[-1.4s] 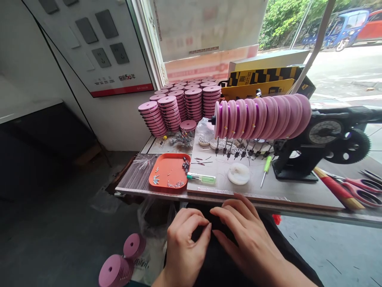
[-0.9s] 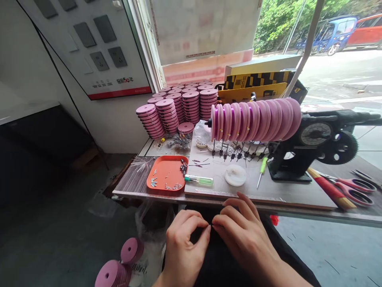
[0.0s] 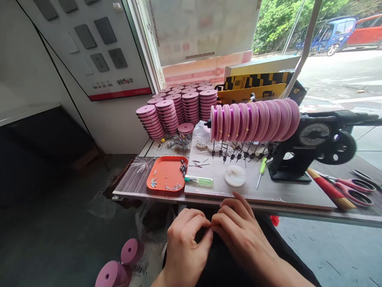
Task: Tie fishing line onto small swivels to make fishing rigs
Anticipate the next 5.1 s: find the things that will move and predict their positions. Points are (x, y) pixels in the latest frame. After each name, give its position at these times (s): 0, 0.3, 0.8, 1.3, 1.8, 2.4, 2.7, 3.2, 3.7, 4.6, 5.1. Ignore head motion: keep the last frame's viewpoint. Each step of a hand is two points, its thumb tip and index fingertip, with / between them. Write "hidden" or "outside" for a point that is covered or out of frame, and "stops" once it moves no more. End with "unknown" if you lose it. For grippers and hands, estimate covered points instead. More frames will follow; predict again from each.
green-capped clear lighter: (199, 181) (199, 181) (199, 181) (199, 181) (199, 181) (199, 181) (199, 181) (188, 178) (169, 167) (165, 172) (165, 172)
green-handled needle tool: (263, 168) (263, 168) (263, 168) (263, 168) (263, 168) (263, 168) (263, 168) (263, 168) (263, 168) (263, 157) (261, 158)
fishing line with small black stoppers: (212, 226) (212, 224) (213, 225) (215, 225) (218, 225) (220, 221) (220, 219) hidden hidden (230, 223) (233, 222)
left hand: (208, 226)/(213, 232) (208, 224)/(211, 232) (209, 225)/(213, 232) (220, 231)/(229, 234) (209, 227)/(211, 222) (221, 223)/(219, 226) (221, 220)/(219, 225) (223, 225)/(226, 231) (224, 221)/(226, 223) (228, 223)/(230, 226) (231, 221)/(232, 225)
right hand: (217, 220)/(214, 227) (221, 220)/(213, 221) (220, 220)/(216, 230) (221, 228)/(231, 245) (224, 224)/(224, 236) (221, 223)/(217, 230) (227, 220)/(218, 223) (201, 181)/(197, 184) (185, 183)/(181, 186) (252, 165)/(249, 168) (256, 171)/(251, 175)

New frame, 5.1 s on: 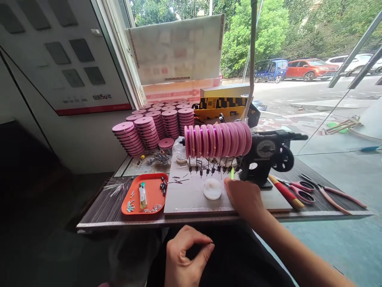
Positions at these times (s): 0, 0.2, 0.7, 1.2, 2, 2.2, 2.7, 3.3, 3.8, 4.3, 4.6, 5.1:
fishing line with small black stoppers: (213, 243) (213, 238) (218, 237) (214, 237) (212, 238) (212, 238) (212, 240) (207, 233) (201, 238) (204, 235) (203, 236) (203, 239)
left hand: (211, 242)/(212, 247) (210, 238)/(211, 243) (215, 235)/(220, 239) (214, 238)/(213, 244) (213, 240)/(213, 247) (213, 240)/(213, 248) (211, 241)/(214, 253) (207, 235)/(210, 247) (198, 228)/(195, 230) (200, 234)/(195, 231) (197, 234)/(193, 231) (196, 229)/(199, 254)
right hand: (232, 185)/(229, 189) (234, 184)/(228, 185) (225, 235)/(225, 248) (217, 234)/(217, 244) (214, 237)/(216, 247) (214, 237)/(216, 247) (213, 240)/(218, 251) (231, 211)/(229, 218) (229, 221)/(220, 217) (212, 232)/(208, 240) (211, 235)/(205, 235) (213, 233)/(207, 239)

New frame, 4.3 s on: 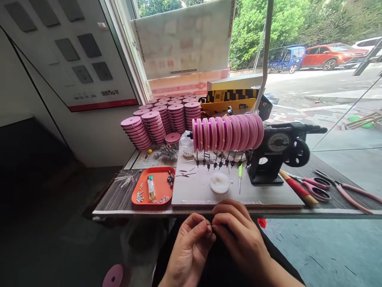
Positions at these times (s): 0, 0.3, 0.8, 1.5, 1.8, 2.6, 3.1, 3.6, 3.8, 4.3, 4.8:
fishing line with small black stoppers: (211, 225) (210, 226) (210, 228) (209, 232) hidden hidden hidden hidden hidden hidden hidden
left hand: (207, 223)/(202, 220) (204, 223)/(200, 220) (203, 218)/(206, 242) (205, 222)/(205, 244) (196, 226)/(200, 240) (188, 223)/(190, 238) (191, 227)/(194, 241) (165, 194)/(167, 196) (163, 191)/(165, 194) (166, 191)/(170, 195) (189, 224)/(181, 224)
right hand: (219, 222)/(215, 229) (218, 225)/(212, 225) (220, 223)/(214, 229) (217, 226)/(212, 232) (215, 226)/(211, 233) (206, 229)/(201, 237) (206, 230)/(200, 239) (205, 228)/(202, 236) stops

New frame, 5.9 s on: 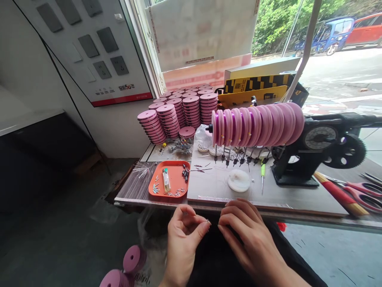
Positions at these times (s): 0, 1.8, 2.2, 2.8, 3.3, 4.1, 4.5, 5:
white round line spool: (239, 180) (240, 213) (308, 193) stops
left hand: (210, 221)/(193, 217) (240, 228)/(233, 197) (312, 212)/(305, 176) (329, 212)/(320, 168) (208, 235)/(211, 230) (210, 227)/(203, 198) (203, 227)/(203, 201) (197, 226)/(204, 200)
right hand: (225, 222)/(220, 230) (263, 221)/(260, 227) (256, 222)/(240, 220) (257, 217)/(246, 216) (216, 195)/(214, 202) (210, 195)/(209, 203) (211, 198)/(210, 206) (228, 197)/(221, 202)

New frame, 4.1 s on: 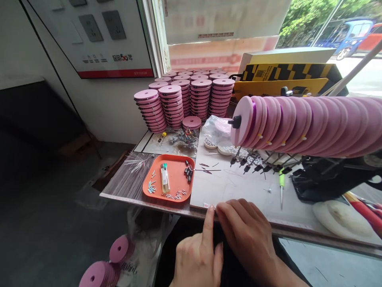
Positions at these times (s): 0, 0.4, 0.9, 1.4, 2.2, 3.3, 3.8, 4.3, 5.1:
white round line spool: (339, 219) (339, 219) (339, 219) (339, 219) (339, 219) (339, 219) (339, 219) (339, 219) (342, 208)
fishing line with small black stoppers: (214, 209) (214, 208) hidden hidden hidden hidden hidden hidden (289, 208)
left hand: (215, 242)/(211, 208) (205, 239)/(209, 210) (198, 238)/(210, 208) (203, 240)/(212, 208) (203, 237)/(212, 208) unknown
right hand: (221, 208)/(217, 214) (223, 210)/(218, 218) (246, 213)/(234, 215) (253, 215)/(243, 217) (261, 214)/(250, 217) (289, 215)/(275, 212) (291, 214)/(278, 212) (311, 213)/(304, 221) (333, 214)/(375, 198)

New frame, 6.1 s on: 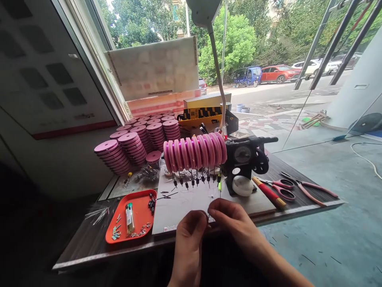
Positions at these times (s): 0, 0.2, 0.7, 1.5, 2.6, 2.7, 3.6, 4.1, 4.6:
left hand: (206, 216)/(202, 215) (208, 215)/(204, 213) (211, 216)/(202, 203) (212, 216)/(217, 226) (212, 213)/(215, 231) (213, 214)/(214, 231) (214, 212)/(217, 224) (214, 220)/(214, 225) (213, 222)/(216, 232)
right hand: (209, 210)/(211, 216) (210, 213)/(211, 219) (213, 217)/(213, 223) (213, 212)/(213, 218) (213, 213)/(212, 221) (213, 212)/(212, 221) (214, 211)/(215, 218) (213, 213)/(212, 220) (215, 217)/(210, 220)

